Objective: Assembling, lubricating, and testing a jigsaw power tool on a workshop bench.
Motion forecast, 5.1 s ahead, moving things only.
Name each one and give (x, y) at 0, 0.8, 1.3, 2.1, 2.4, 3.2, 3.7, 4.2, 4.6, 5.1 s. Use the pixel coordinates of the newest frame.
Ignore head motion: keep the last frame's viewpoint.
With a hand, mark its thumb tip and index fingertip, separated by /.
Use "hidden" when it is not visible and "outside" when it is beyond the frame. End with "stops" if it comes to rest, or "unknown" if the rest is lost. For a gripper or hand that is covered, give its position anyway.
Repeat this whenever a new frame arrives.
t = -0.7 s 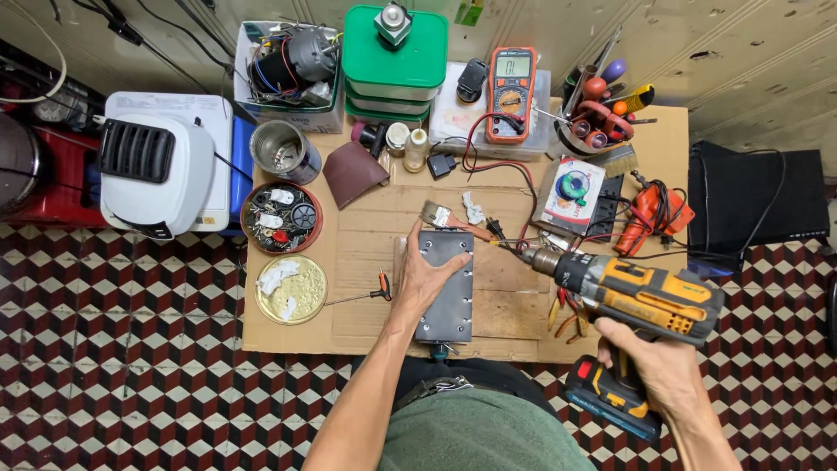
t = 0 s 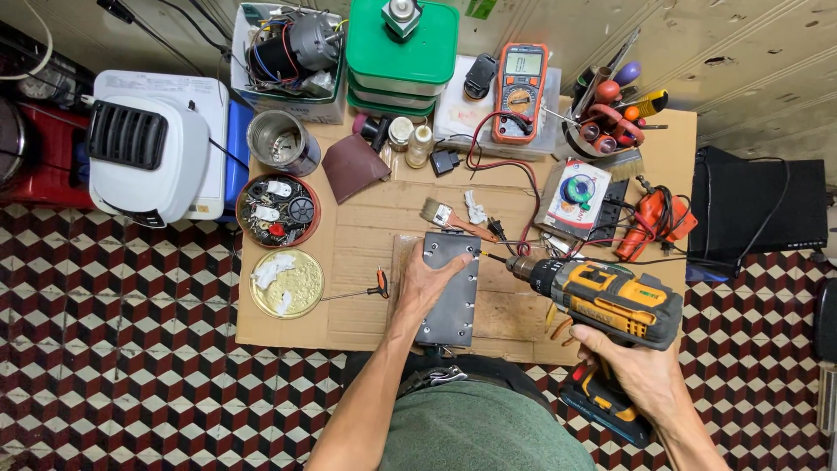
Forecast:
yellow and black cordless drill: (608, 311) (601, 310) (598, 309) (572, 284) (580, 286) (558, 266) (553, 271) (554, 272) (552, 275) (550, 267)
right hand: (577, 330)/(583, 322) (571, 327)/(579, 316) (566, 327)/(574, 312) (540, 312)/(544, 278) (547, 311)/(555, 278) (529, 299)/(529, 275) (529, 304)/(528, 274) (532, 305)/(530, 273) (538, 310)/(524, 267) (531, 304)/(524, 264)

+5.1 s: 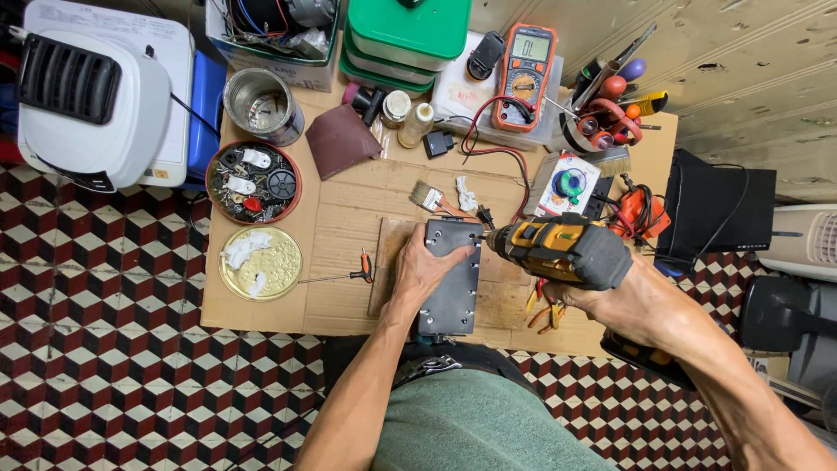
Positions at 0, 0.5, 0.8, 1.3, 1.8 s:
left hand: (470, 251)/(439, 233) (469, 251)/(438, 232) (470, 251)/(438, 231) (469, 251)/(437, 227) (422, 257)/(401, 236)

